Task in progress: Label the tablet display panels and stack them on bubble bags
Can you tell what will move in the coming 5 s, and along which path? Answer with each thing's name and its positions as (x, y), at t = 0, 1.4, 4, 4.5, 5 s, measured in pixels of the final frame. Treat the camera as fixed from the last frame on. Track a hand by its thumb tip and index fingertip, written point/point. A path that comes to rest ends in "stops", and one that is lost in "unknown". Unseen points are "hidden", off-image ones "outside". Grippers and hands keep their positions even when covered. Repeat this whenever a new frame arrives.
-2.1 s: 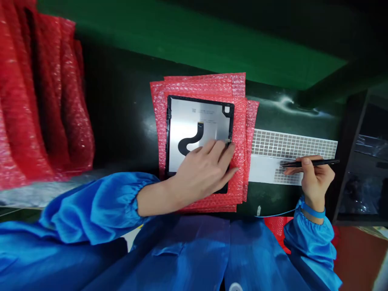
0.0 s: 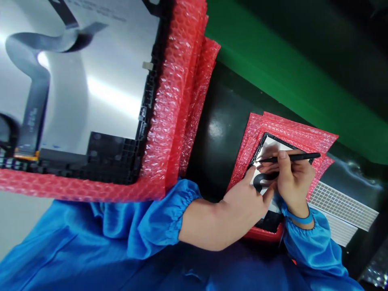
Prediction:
black tweezers: (291, 158) (297, 156) outside (326, 200) (330, 198)
left hand: (258, 201)/(270, 183) (260, 215)/(272, 184) (342, 156)/(333, 154) unknown
right hand: (279, 151)/(273, 156) (294, 148)/(281, 154) outside/(385, 207) (330, 196)/(317, 198) (333, 194)/(320, 197)

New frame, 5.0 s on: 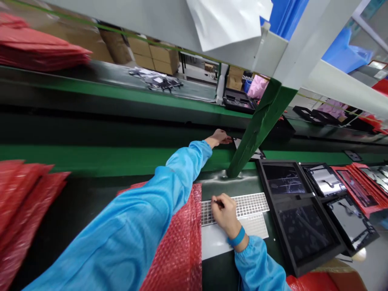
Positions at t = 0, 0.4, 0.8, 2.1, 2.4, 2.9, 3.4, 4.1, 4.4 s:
black tweezers: (218, 203) (219, 199) (216, 199) (225, 195) (224, 193) (220, 195) (215, 207) (220, 196) (203, 200)
tablet display panel: (247, 149) (247, 149) (236, 156) hidden (157, 239) stops
left hand: (236, 133)/(234, 133) (224, 146)/(221, 146) (227, 144)/(223, 143) unknown
right hand: (214, 198)/(214, 207) (213, 195)/(214, 205) (212, 197)/(213, 206) (225, 191)/(222, 192) (220, 192)/(220, 194) (213, 197)/(215, 197) (207, 210)/(210, 212) (216, 194)/(218, 200) (197, 199)/(202, 203)

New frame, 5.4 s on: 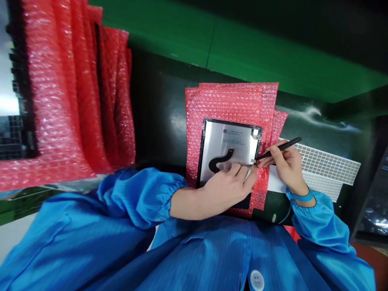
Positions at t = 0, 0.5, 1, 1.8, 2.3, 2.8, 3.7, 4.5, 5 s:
black tweezers: (279, 149) (284, 148) (329, 181) (321, 182) (327, 171) (238, 136) (236, 134) (276, 147) (300, 153)
tablet display panel: (229, 162) (229, 162) (229, 162) (229, 162) (229, 162) (229, 162) (229, 162) (229, 162) (204, 171)
red bubble bag: (234, 147) (234, 147) (234, 147) (234, 147) (234, 147) (234, 147) (234, 147) (234, 147) (210, 166)
left hand: (251, 184)/(252, 166) (248, 186)/(251, 160) (259, 190)/(260, 166) (267, 210)/(282, 187) (273, 219)/(279, 195) (233, 200)/(240, 162) (227, 198)/(237, 167) (200, 150)/(201, 152) (166, 146)/(139, 97)
right hand: (271, 146)/(270, 149) (279, 143)/(275, 147) (319, 175)/(314, 177) (311, 179)/(307, 179) (323, 164)/(315, 168) (223, 131)/(229, 137) (221, 130)/(225, 136) (273, 142)/(267, 144) (305, 149)/(294, 146)

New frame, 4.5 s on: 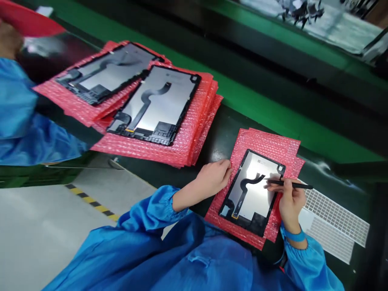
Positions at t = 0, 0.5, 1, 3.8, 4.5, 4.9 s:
black tweezers: (290, 184) (310, 194) (301, 186) hidden (364, 265) (350, 237)
tablet display panel: (252, 192) (239, 181) (142, 88) (124, 80) stops
tablet display panel: hidden hidden hidden hidden (287, 240) (258, 173)
red bubble bag: (255, 188) (240, 181) (149, 98) (123, 89) stops
left hand: (229, 170)/(228, 172) (225, 158)/(225, 131) (122, 62)/(113, 37) (201, 128)/(202, 109) (265, 219)/(274, 217) (258, 168)/(259, 162)
right hand: (288, 179)/(282, 181) (314, 191)/(305, 188) (308, 185)/(299, 181) unknown

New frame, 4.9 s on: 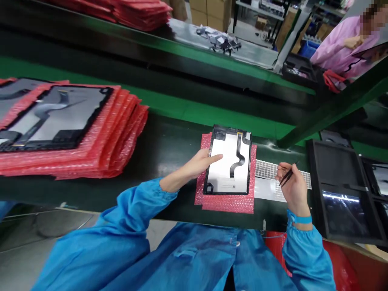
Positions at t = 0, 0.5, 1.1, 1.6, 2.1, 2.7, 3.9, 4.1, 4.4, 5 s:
black tweezers: (288, 175) (269, 168) (267, 164) (272, 158) (270, 157) (270, 157) (272, 154) (272, 153) (255, 152) (255, 153)
tablet display panel: (229, 162) (211, 140) (225, 190) (223, 166) (225, 160) stops
left hand: (226, 156)/(227, 154) (208, 158)/(211, 153) (216, 182)/(217, 182) (212, 169)/(204, 157) (250, 186)/(253, 177) (247, 184)/(249, 179) (247, 182)/(250, 179) (248, 183)/(253, 178) (240, 178)/(240, 166) (239, 179)/(239, 166)
right hand: (291, 164)/(282, 166) (266, 164)/(257, 165) (264, 160)/(259, 162) (272, 154)/(266, 160) (266, 154)/(263, 158) (265, 155)/(263, 158) (268, 152)/(267, 157) (269, 149)/(266, 155) (251, 149)/(250, 155) (249, 150)/(249, 156)

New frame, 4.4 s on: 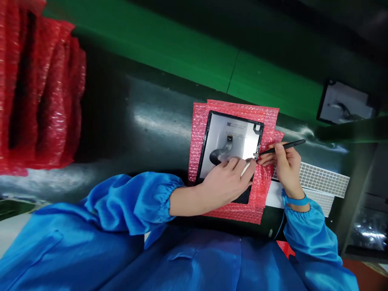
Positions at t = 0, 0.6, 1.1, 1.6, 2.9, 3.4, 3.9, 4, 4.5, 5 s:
black tweezers: (283, 147) (281, 147) (280, 146) (322, 181) (319, 199) (318, 197) (324, 198) (327, 192) (237, 131) (230, 124)
left hand: (250, 181)/(252, 162) (248, 180)/(251, 161) (248, 180)/(252, 156) (257, 180)/(255, 162) (267, 223)/(279, 199) (267, 222)/(280, 198) (269, 226)/(283, 201) (270, 231)/(279, 206) (231, 198)/(235, 162) (226, 196)/(232, 163)
right hand: (277, 142)/(271, 147) (274, 143)/(269, 148) (272, 143)/(267, 147) (312, 175)/(304, 175) (314, 195)/(307, 196) (309, 193)/(305, 195) (322, 193)/(315, 195) (323, 188)/(315, 190) (225, 123)/(226, 133) (216, 118)/(219, 128)

